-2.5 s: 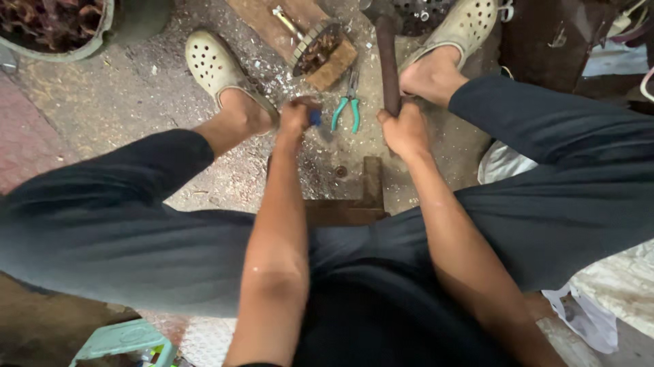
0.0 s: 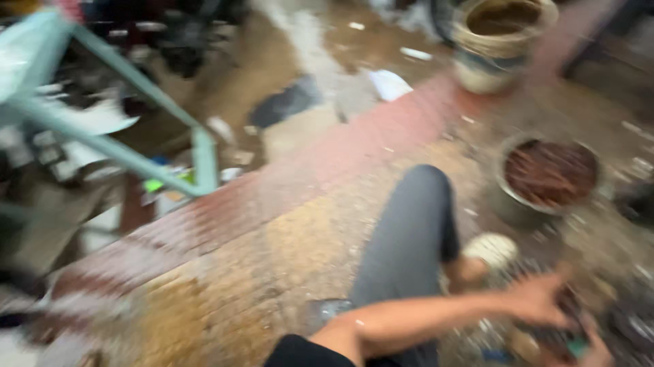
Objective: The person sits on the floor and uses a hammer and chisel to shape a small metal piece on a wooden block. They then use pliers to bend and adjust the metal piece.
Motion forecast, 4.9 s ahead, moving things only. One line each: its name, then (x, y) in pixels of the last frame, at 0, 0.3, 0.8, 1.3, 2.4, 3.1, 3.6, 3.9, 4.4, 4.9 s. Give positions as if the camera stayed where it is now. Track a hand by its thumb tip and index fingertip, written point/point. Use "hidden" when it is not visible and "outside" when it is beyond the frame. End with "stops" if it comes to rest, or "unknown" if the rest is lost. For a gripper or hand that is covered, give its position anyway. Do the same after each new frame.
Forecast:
round motor stator with shaft and copper windings: (557, 306) (633, 353) outside outside outside outside outside outside outside outside
teal-handled long-nose pliers: (578, 345) outside outside outside outside outside outside outside outside outside
left hand: (575, 328)/(577, 292) outside outside outside outside outside outside outside outside outside
right hand: (587, 338)/(580, 337) outside outside outside outside outside outside outside outside outside

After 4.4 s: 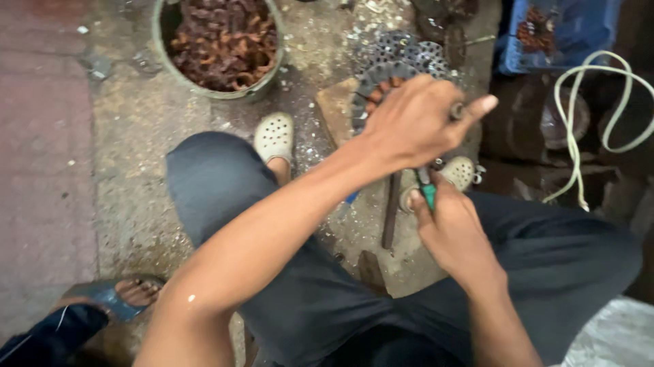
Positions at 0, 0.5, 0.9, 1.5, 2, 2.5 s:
round motor stator with shaft and copper windings: (401, 112) (385, 104) (403, 108) (374, 101) (372, 62) (413, 78)
teal-handled long-nose pliers: (426, 189) (417, 190) (413, 216) (411, 179) (438, 116) (444, 179)
left hand: (505, 98)/(448, 112) (472, 100)/(441, 107) (480, 116)/(457, 131) (462, 87)/(410, 101) (458, 13)/(408, 58) (481, 81)/(442, 111)
right hand: (415, 195)/(427, 176) (407, 202)/(409, 213) (445, 220)/(420, 235) (408, 214)/(411, 189) (454, 154)/(460, 108) (475, 225)/(419, 196)

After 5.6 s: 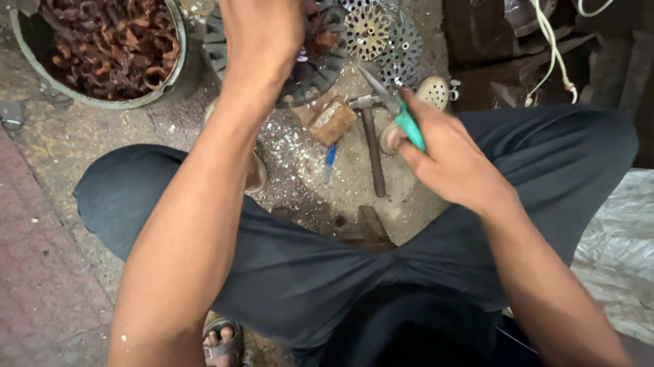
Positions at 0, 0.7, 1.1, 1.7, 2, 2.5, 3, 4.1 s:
round motor stator with shaft and copper windings: hidden hidden (312, 75) (335, 88) (330, 84) (340, 89) (369, 75) (373, 152)
teal-handled long-nose pliers: (401, 114) (386, 78) (396, 144) (393, 153) (398, 123) (410, 158) (503, 232) (187, 10)
small copper wire coil: hidden hidden hidden hidden hidden hidden (487, 151) (161, 26)
right hand: (399, 146)/(398, 100) (386, 107)/(400, 79) (408, 180)/(388, 174) (405, 185)/(387, 168) (419, 150)/(420, 115) (433, 198)/(419, 187) (496, 264)/(454, 248) (215, 8)/outside

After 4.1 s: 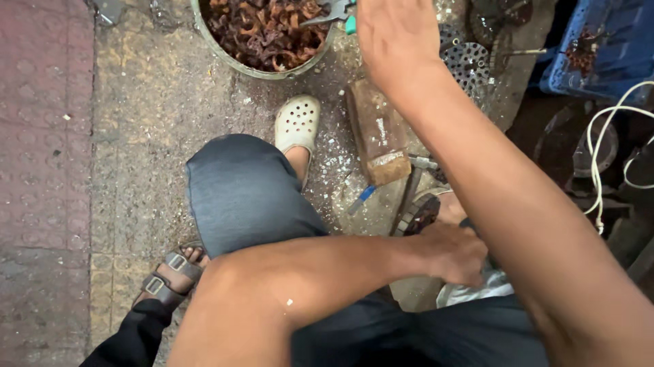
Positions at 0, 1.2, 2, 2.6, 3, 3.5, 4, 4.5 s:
round motor stator with shaft and copper windings: (421, 219) (430, 186) (487, 159) (486, 151) (498, 172) (528, 196) (534, 196) (424, 162)
teal-handled long-nose pliers: (345, 12) (536, 36) (482, 261) (481, 243) (476, 275) (493, 288) (502, 289) (455, 231)
left hand: (476, 280)/(479, 257) (508, 198)/(487, 196) (592, 175)/(548, 164) (588, 168)/(532, 166) (602, 184)/(559, 182) (632, 216)/(549, 224) (636, 202)/(544, 220) (524, 141)/(486, 158)
right hand: (372, 26)/(367, 5) (516, 74)/(512, 37) (477, 285)/(456, 270) (476, 262)/(474, 264) (477, 293)/(440, 277) (504, 313)/(457, 293) (535, 348)/(492, 327) (458, 261)/(465, 243)

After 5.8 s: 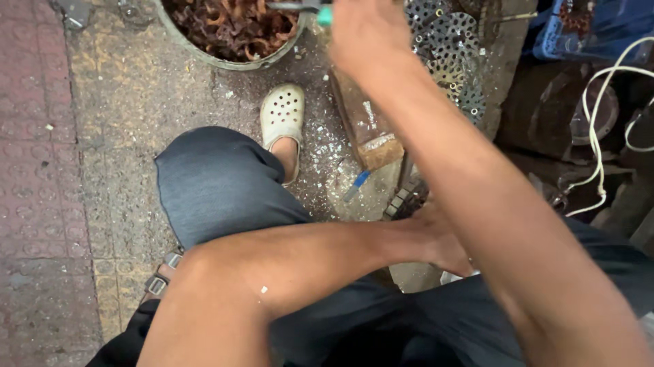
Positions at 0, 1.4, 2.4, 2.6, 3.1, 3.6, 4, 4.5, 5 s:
round motor stator with shaft and copper windings: (409, 204) (451, 143) (468, 157) (486, 157) (498, 163) (477, 156) (405, 133) (406, 149) (419, 198)
teal-handled long-nose pliers: (317, 9) (483, 239) (465, 251) (470, 259) (477, 262) (486, 252) (485, 197) (495, 190) (330, 27)
small copper wire coil: hidden hidden hidden hidden hidden (475, 194) (450, 162) (480, 147) (285, 34)
left hand: (470, 274)/(471, 245) (545, 142)/(492, 141) (578, 144)/(507, 164) (593, 149)/(518, 177) (606, 161)/(526, 180) (563, 138)/(490, 168) (506, 99)/(466, 105) (493, 202)/(456, 179) (486, 253)/(475, 237)
right hand: (343, 39)/(348, 23) (486, 270)/(465, 219) (469, 264)/(443, 245) (483, 271)/(452, 246) (496, 277)/(467, 266) (498, 286)/(453, 250) (505, 230)/(499, 191) (487, 209)/(473, 205) (348, 64)/(346, 17)

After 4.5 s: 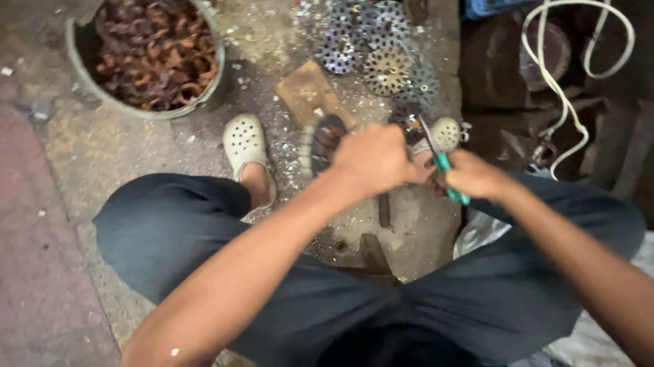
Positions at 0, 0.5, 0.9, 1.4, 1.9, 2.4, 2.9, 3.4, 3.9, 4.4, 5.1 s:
round motor stator with shaft and copper windings: (329, 148) (366, 189) (368, 187) (344, 136) (357, 113) (362, 108) (362, 99) (371, 128) (370, 126) (358, 131) (343, 153)
teal-handled long-nose pliers: (440, 160) (229, 59) (231, 42) (457, 156) (405, 197) (411, 193) (400, 186) (406, 219) (401, 215) (389, 216) (440, 183)
small copper wire coil: (413, 123) (190, 77) hidden hidden hidden hidden hidden hidden hidden hidden hidden
small copper wire coil: hidden hidden hidden hidden hidden hidden hidden (379, 161) (380, 167) (364, 174) (273, 104)
left hand: (423, 174)/(387, 161) (436, 225)/(429, 212) (444, 226)/(438, 209) (423, 107)/(400, 107) (436, 81)/(382, 102) (452, 99)/(400, 111) (439, 87)/(396, 106) (427, 88)/(395, 110) (431, 94)/(393, 116) (438, 90)/(402, 121) (424, 182)/(411, 171)
right hand: (438, 181)/(426, 180) (256, 86)/(242, 44) (266, 47)/(238, 12) (459, 186)/(439, 159) (405, 223)/(392, 207) (411, 211)/(405, 189) (397, 195)/(403, 169) (412, 230)/(382, 216) (418, 228)/(376, 218) (384, 254)/(364, 219) (431, 200)/(422, 194)

